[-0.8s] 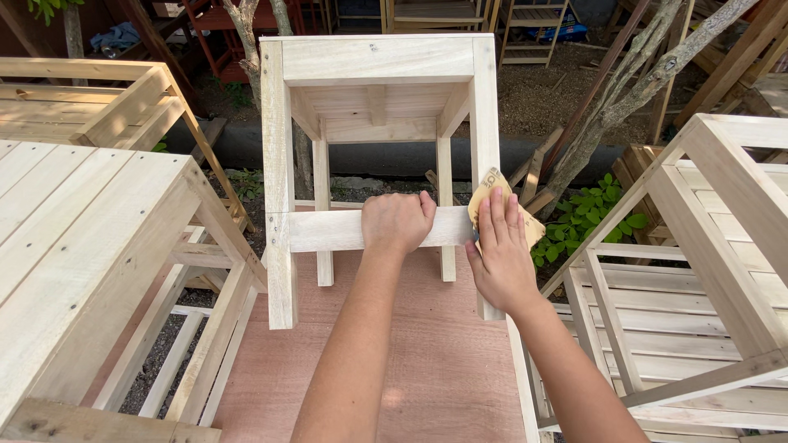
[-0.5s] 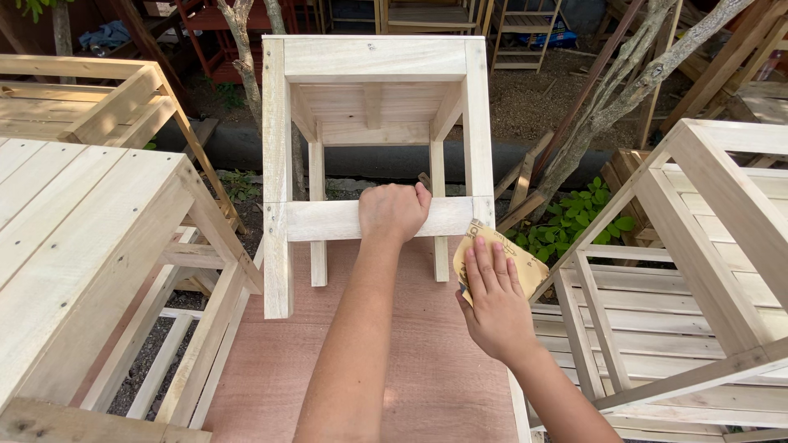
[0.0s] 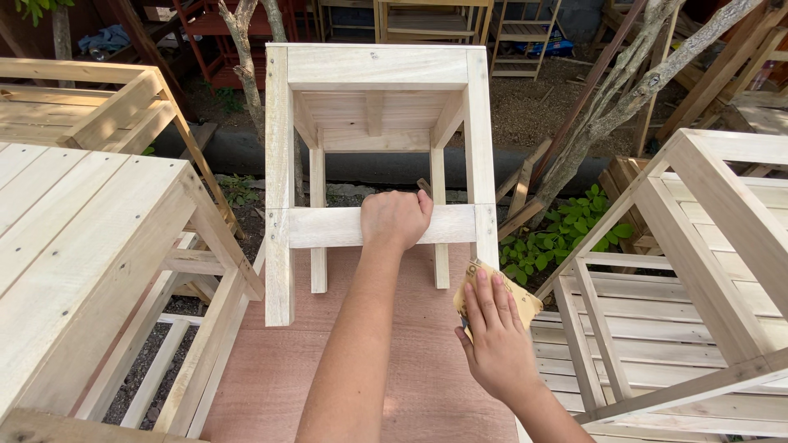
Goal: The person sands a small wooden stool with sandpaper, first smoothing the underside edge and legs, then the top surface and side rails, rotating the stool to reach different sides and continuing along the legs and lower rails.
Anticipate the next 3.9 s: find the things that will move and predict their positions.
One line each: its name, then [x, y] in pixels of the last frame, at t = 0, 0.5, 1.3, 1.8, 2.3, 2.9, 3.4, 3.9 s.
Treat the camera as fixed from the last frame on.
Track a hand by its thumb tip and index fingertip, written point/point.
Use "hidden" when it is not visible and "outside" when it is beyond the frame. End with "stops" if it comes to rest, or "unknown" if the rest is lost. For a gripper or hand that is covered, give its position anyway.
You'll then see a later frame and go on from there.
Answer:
yellow sandpaper: [494, 298] [499, 299] [497, 278] [503, 312] [502, 291] [498, 277] [487, 273] [482, 276]
right hand: [456, 325]/[472, 280] [465, 314]/[480, 269] [461, 311]/[477, 271] [463, 321]/[473, 277] [466, 305]/[484, 262] [462, 294]/[482, 252] [462, 288]/[485, 248] [456, 286]/[481, 244]

